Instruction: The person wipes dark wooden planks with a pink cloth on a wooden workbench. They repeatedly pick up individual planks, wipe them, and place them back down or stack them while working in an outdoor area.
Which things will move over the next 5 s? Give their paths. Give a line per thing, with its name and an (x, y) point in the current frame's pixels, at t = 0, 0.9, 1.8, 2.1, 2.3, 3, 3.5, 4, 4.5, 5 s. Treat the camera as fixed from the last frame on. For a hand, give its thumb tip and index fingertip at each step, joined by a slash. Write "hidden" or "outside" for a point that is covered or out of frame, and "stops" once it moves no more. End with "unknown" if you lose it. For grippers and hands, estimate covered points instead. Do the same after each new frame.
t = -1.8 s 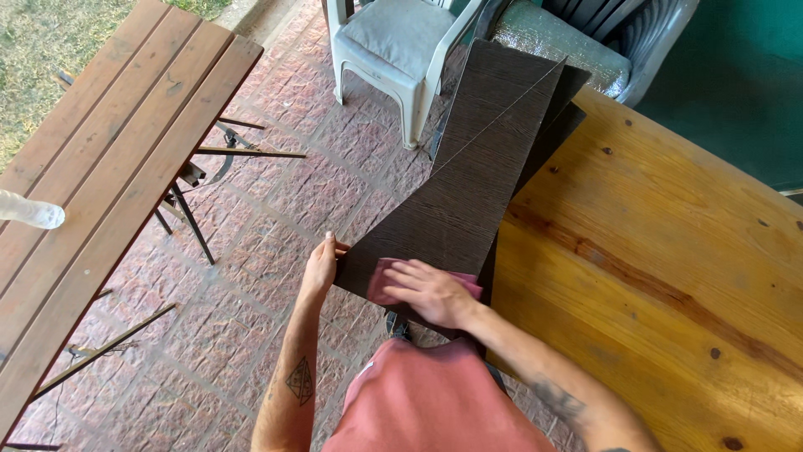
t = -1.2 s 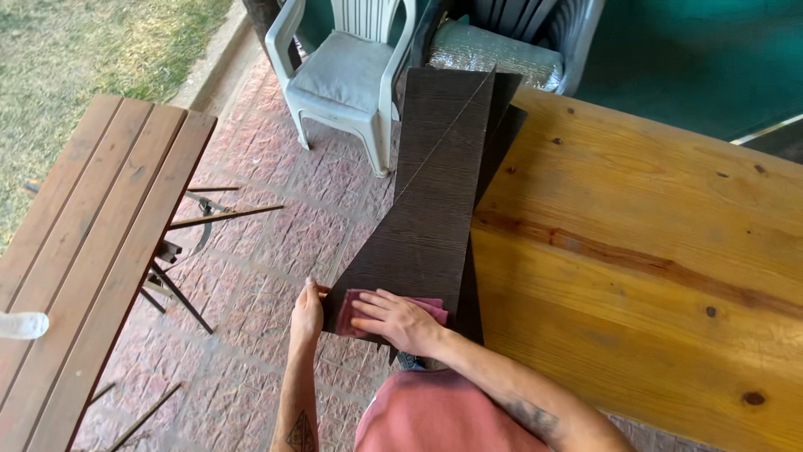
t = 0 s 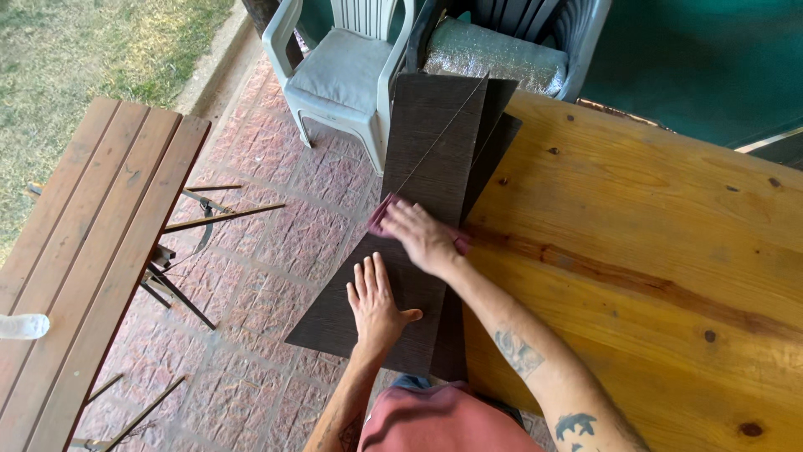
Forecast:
pink cloth: (399, 221) (403, 213) (431, 178) (442, 126) (408, 169) (457, 107) (455, 120) (450, 99) (422, 202) (394, 197)
left hand: (421, 319)/(375, 255) (429, 301)/(378, 240) stops
right hand: (399, 235)/(383, 222) (406, 226)/(390, 215) (443, 190)/(429, 182) (447, 143)/(437, 136) (416, 180)/(397, 172) (467, 124)/(455, 107) (467, 139)/(454, 120) (454, 114)/(442, 99) (428, 226)/(415, 205) (389, 219)/(377, 196)

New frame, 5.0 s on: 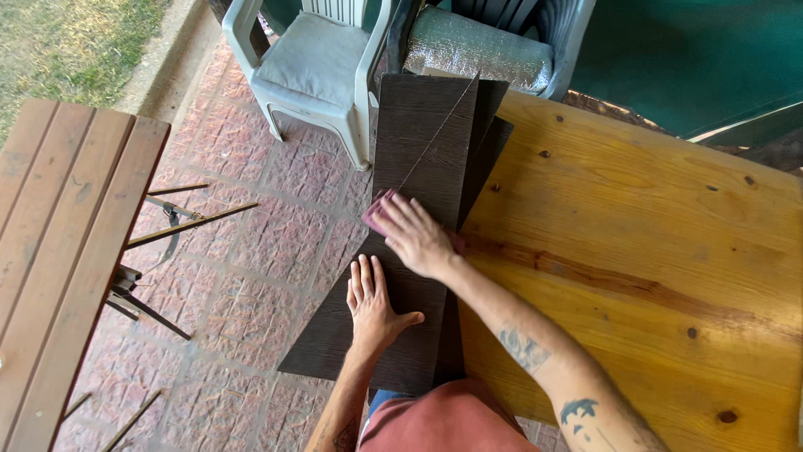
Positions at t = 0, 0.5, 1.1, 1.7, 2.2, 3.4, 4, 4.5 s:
pink cloth: (389, 216) (418, 212) (395, 298) (384, 368) (372, 325) (404, 254) (419, 223) (406, 213)
left hand: (425, 322)/(374, 260) (405, 312)/(380, 279) (309, 315)/(322, 300) (303, 305)/(322, 299) (312, 306)/(326, 303) (394, 314)/(378, 285) (429, 308)/(394, 259) (431, 289)/(396, 248)
right hand: (384, 240)/(371, 216) (414, 235)/(408, 212) (397, 320)/(379, 300) (359, 390)/(341, 386) (343, 346)/(324, 334) (410, 277)/(394, 257) (428, 245)/(408, 226) (405, 234)/(388, 214)

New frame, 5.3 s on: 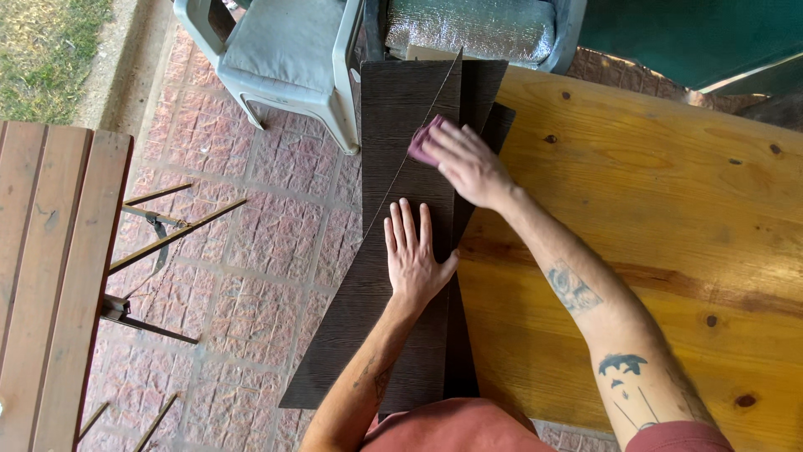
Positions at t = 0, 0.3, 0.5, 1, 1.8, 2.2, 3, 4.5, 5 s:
pink cloth: (430, 141) (437, 93) (439, 91) (468, 128) (700, 371) outside outside hidden hidden
dark triangular plank: (395, 289) (394, 291) (392, 292) (394, 304) (479, 277) (520, 328) (537, 363) (415, 305) (512, 340)
left hand: (458, 255)/(423, 207) (458, 251)/(421, 205) (456, 250)/(419, 204) (456, 252)/(421, 205) (482, 312)/(471, 274) (513, 345)/(505, 317) (533, 370)/(526, 345) (382, 271)/(372, 250) (454, 307)/(449, 283)
right hand: (438, 166)/(421, 142) (445, 118)/(433, 92) (452, 109)/(435, 87) (482, 149)/(471, 130) (743, 415)/(763, 400) outside outside (456, 250)/(463, 237) (549, 276)/(550, 251)

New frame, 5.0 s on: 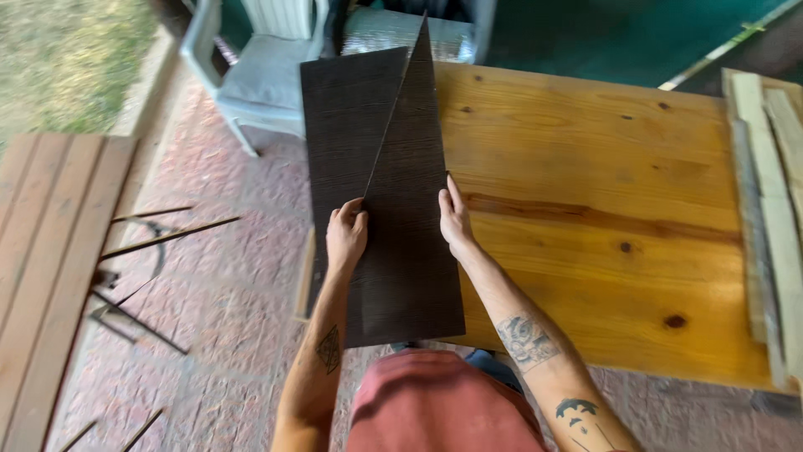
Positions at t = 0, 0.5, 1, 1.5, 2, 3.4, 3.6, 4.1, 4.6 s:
dark triangular plank: (408, 232) (581, 266) (659, 280) (681, 282) (672, 282) (698, 271) stops
left hand: (365, 217)/(362, 201) (547, 242)/(549, 228) (630, 257)/(626, 242) (644, 268)/(642, 247) (650, 269)/(648, 248) (633, 319)/(638, 317) (608, 336)/(616, 333) (618, 331)/(627, 326) (601, 317)/(610, 310)
right hand: (443, 189)/(449, 176) (639, 226)/(638, 218) (715, 241)/(712, 234) (738, 248)/(733, 242) (713, 251)/(716, 241) (682, 330)/(678, 315) (694, 335)/(688, 321) outside outside

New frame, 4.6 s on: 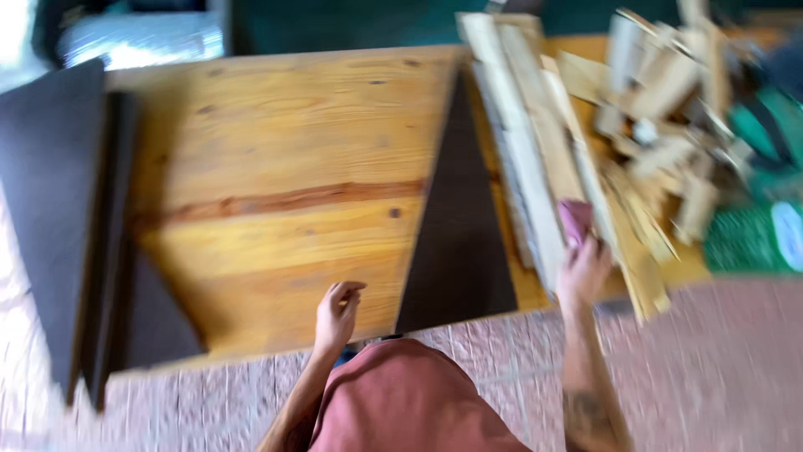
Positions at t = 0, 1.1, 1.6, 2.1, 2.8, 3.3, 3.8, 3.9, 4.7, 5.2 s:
pink cloth: (576, 226) (74, 272) (46, 277) (46, 225) (16, 223) (42, 192) (51, 215) (48, 183) (43, 153) (39, 169)
dark triangular plank: (53, 188) outside outside outside outside outside outside outside outside outside
left hand: (355, 294)/(363, 284) (80, 312)/(5, 307) (76, 320)/(3, 309) (75, 321)/outside (64, 332)/outside (60, 268)/outside (65, 264)/outside (65, 263)/outside (56, 261)/(5, 237) (54, 259)/(6, 236)
right hand: (570, 244)/(580, 241) (72, 285)/(67, 257) (42, 295)/outside (49, 239)/(21, 244) (34, 242)/outside (58, 208)/(26, 202) (63, 224)/(30, 228) (59, 195)/(31, 195) (57, 164)/(29, 166) (25, 189)/outside

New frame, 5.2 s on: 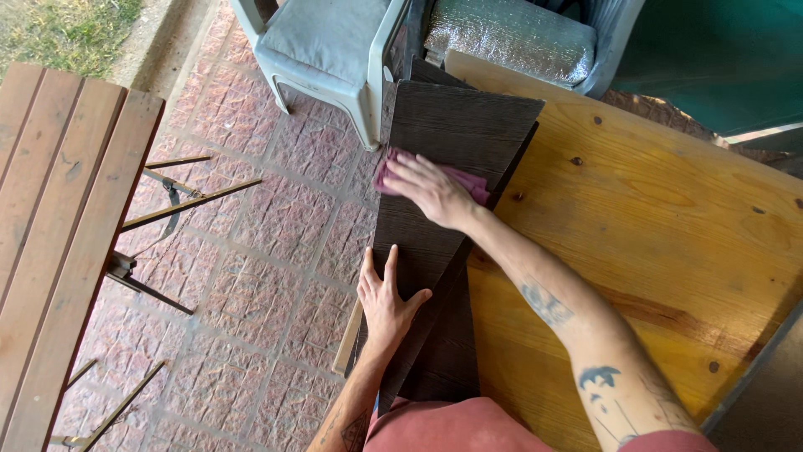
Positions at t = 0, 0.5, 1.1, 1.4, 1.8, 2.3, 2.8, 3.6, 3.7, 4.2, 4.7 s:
pink cloth: (424, 177) (451, 103) (475, 133) (465, 111) (504, 128) (431, 144) (438, 166) (395, 257) (389, 296) (392, 303) (401, 309)
dark triangular plank: (439, 200) (441, 200) (439, 198) (440, 201) (440, 201) (438, 204) (436, 209) (429, 216) (429, 218) (431, 232) (423, 227)
left hand: (432, 294)/(394, 246) (434, 294)/(395, 245) (434, 291)/(390, 244) (434, 291)/(389, 244) (433, 293)/(389, 245) (433, 293)/(388, 246) (434, 296)/(383, 245) (392, 366)/(354, 331) (394, 367)/(354, 333) (396, 367)/(358, 337) (332, 362)/(342, 343)
right hand: (407, 192)/(387, 180) (443, 120)/(430, 99) (473, 153)/(458, 136) (454, 129)/(442, 112) (506, 149)/(492, 132) (420, 162)/(405, 147) (439, 188)/(422, 175) (392, 272)/(373, 261) (388, 309)/(365, 303) (401, 317)/(377, 312) (418, 328)/(391, 321)

